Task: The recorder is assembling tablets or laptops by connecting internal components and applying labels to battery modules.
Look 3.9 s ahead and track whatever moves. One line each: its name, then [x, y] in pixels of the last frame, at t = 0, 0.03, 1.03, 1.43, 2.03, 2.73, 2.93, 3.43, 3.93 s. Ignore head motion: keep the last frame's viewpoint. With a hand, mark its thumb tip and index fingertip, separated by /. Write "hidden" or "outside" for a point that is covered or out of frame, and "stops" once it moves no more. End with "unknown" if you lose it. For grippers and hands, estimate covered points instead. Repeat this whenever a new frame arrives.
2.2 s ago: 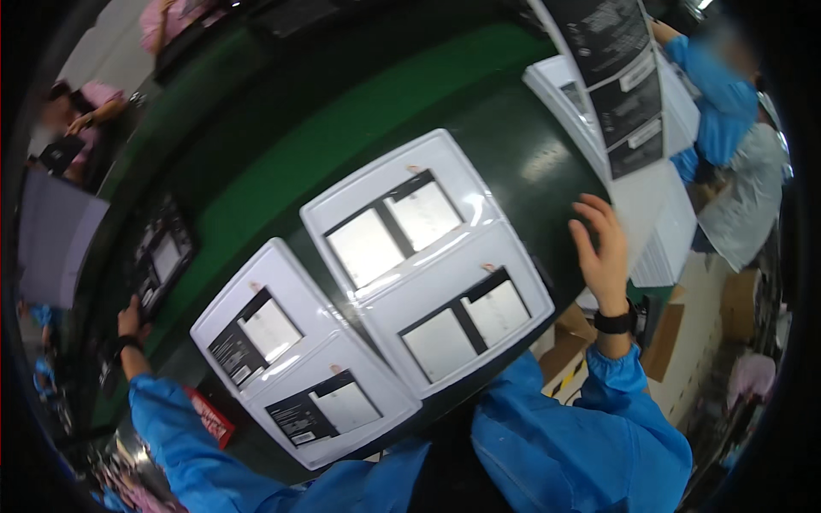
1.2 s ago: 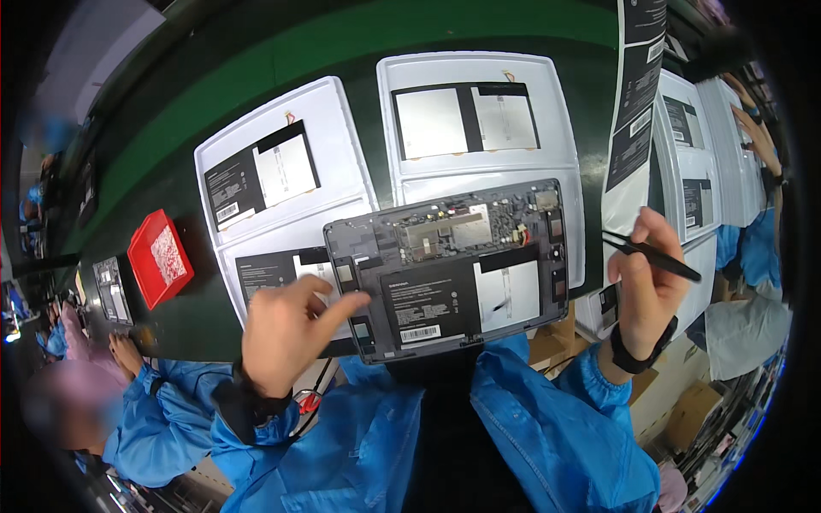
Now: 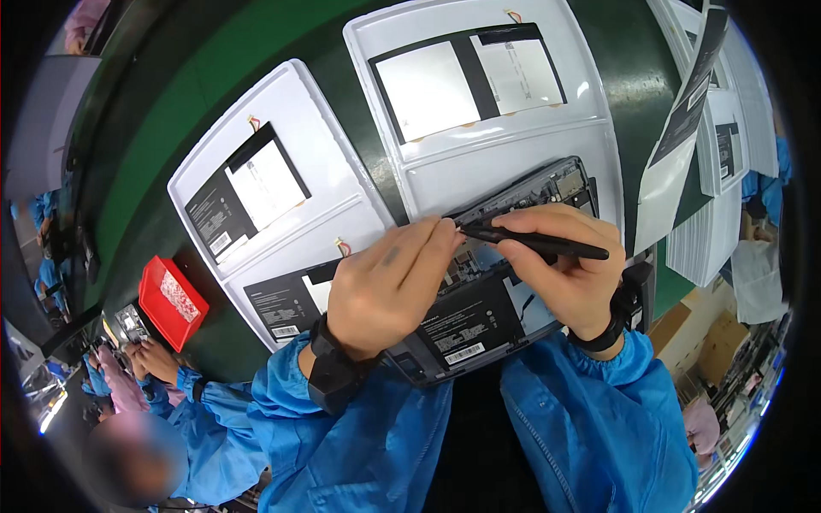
open tablet chassis with battery: [485, 276] [485, 275] [468, 286] [475, 287] stops
black tweezers: [532, 240] [532, 239] [544, 223] [552, 220] [559, 243] [545, 234] [547, 226] [546, 216] [542, 216]
left hand: [443, 243]/[445, 225] [443, 243]/[444, 226] [402, 252]/[401, 239] [157, 307]/[152, 305] [430, 260]/[423, 232] [445, 241]/[438, 227] [446, 238]/[438, 224] stops
right hand: [505, 249]/[510, 221] [505, 250]/[509, 222] [521, 233]/[515, 204] [537, 231]/[529, 203] [527, 243]/[529, 221] [515, 238]/[514, 216] [518, 230]/[515, 214] [516, 218]/[513, 203] [512, 218]/[508, 206]

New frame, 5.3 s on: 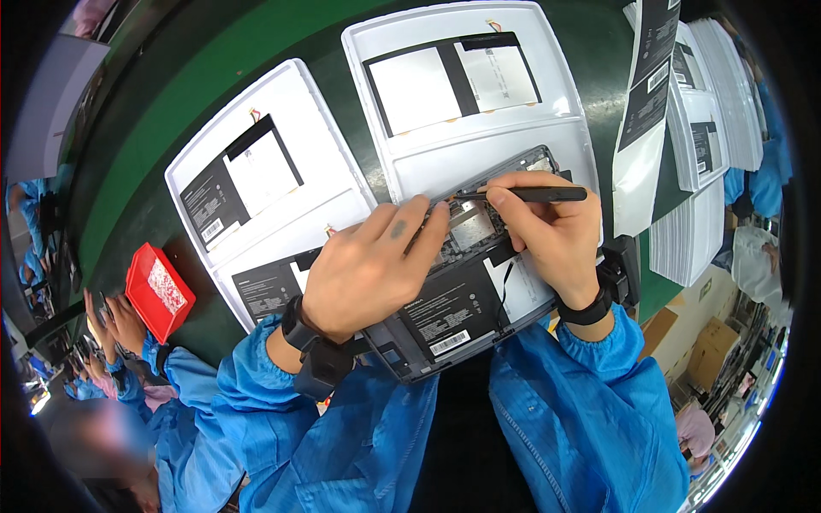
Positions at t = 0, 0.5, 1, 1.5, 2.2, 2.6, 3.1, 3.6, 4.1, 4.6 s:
open tablet chassis with battery: [468, 264] [468, 265] [471, 265] [469, 263] [422, 232] [248, 20] [214, 50] stops
open tablet chassis with battery: hidden hidden hidden hidden outside outside outside outside outside [428, 222]
black tweezers: [521, 194] [518, 194] [512, 209] [519, 201] [609, 159] [630, 170] [615, 191] [611, 195] [617, 190] [666, 184]
left hand: [421, 242]/[437, 211] [422, 241]/[436, 205] [432, 245]/[438, 216] [404, 255]/[406, 223] [312, 292]/[282, 233] [170, 69]/[175, 56] outside outside outside [328, 350]/[307, 287]
right hand: [494, 195]/[489, 186] [489, 199]/[488, 187] [483, 216]/[480, 195] [488, 203]/[485, 190] [596, 154]/[583, 142] [620, 165]/[618, 155] [599, 179]/[599, 169] [594, 182]/[594, 171] [601, 178]/[602, 168] [648, 164]/[647, 148]

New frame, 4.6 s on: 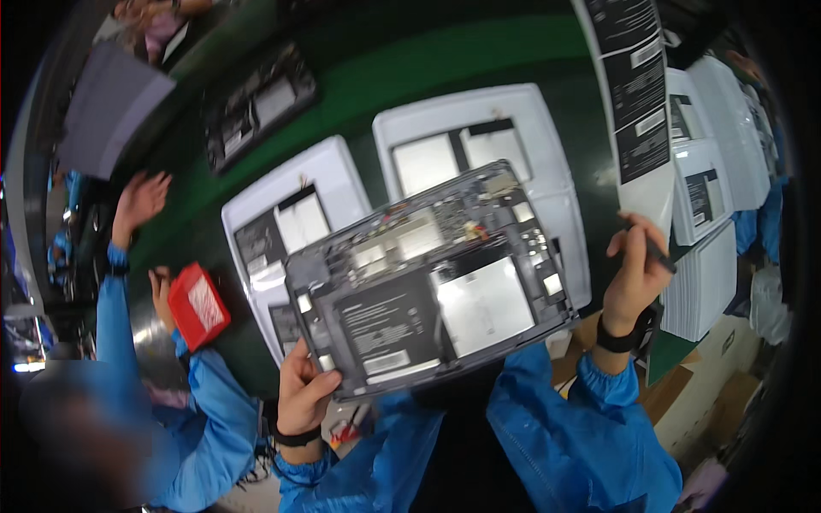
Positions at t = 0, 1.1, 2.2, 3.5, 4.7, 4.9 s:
open tablet chassis with battery: [430, 282] [416, 325] [414, 318] stops
black tweezers: [649, 246] [458, 269] [441, 297] [473, 269] [463, 261] [465, 260]
left hand: [337, 374]/[328, 324] [396, 280]/[394, 269] [391, 288]/[391, 271] [305, 293]/[289, 274] [390, 281]/[385, 272] [391, 277]/[386, 268]
right hand: [631, 230]/[631, 214] [432, 274]/[432, 259] [418, 290]/[414, 277] [445, 272]/[445, 264] [437, 264]/[436, 257] [438, 264]/[437, 256]

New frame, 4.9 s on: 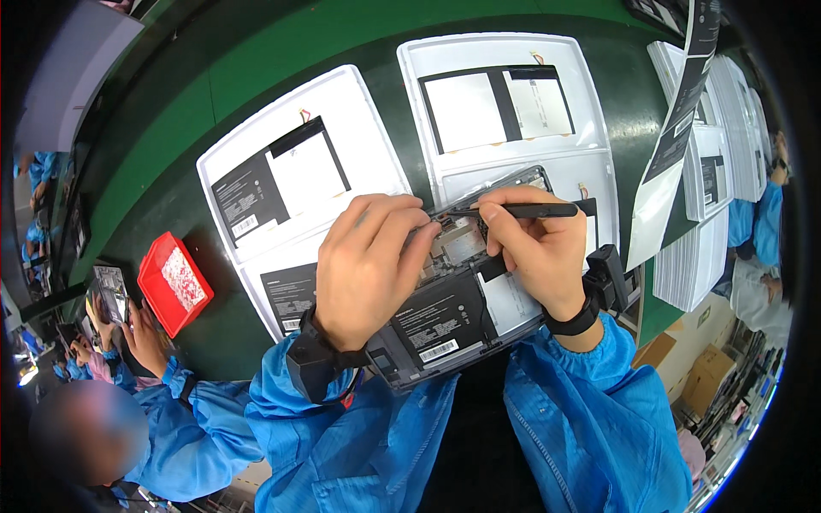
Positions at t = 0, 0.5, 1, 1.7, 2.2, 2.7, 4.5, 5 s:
open tablet chassis with battery: [457, 278] [453, 281] [455, 279] [449, 281] [447, 275] [454, 285] outside outside
black tweezers: [516, 210] [514, 214] [511, 212] [513, 217] [503, 228] [494, 228] [633, 231] [633, 230]
left hand: [423, 230]/[420, 219] [425, 229]/[419, 217] [422, 249]/[435, 226] [424, 252]/[438, 226] [424, 259]/[432, 235] [423, 262]/[429, 231] [513, 18]/outside outside
right hand: [485, 214]/[480, 205] [484, 216]/[479, 208] [481, 214]/[477, 206] [485, 218]/[483, 211] [473, 230]/[471, 214] [469, 229]/[465, 216] [623, 214]/[628, 208] [622, 213]/[627, 208]

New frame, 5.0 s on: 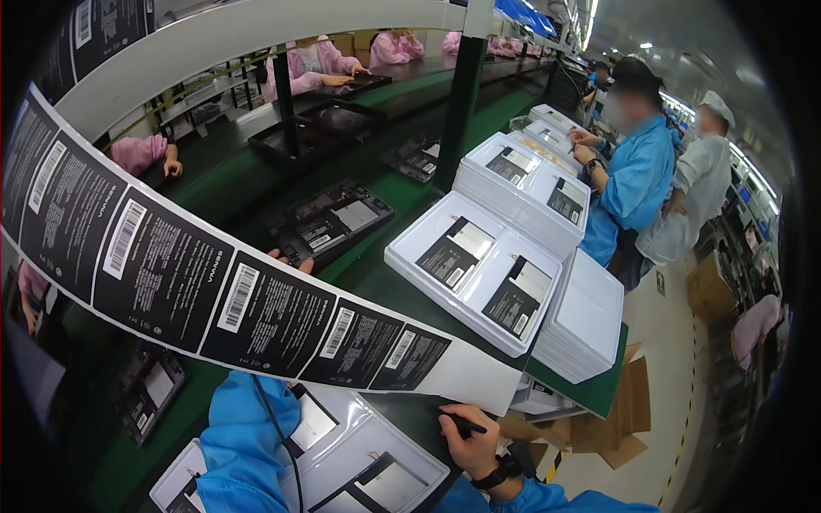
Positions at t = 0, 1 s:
open tablet chassis with battery: [328, 222] outside
black tweezers: [462, 422] [411, 461]
left hand: [303, 280]/[283, 258] outside
right hand: [441, 420]/[445, 411] [402, 467]/[390, 453]

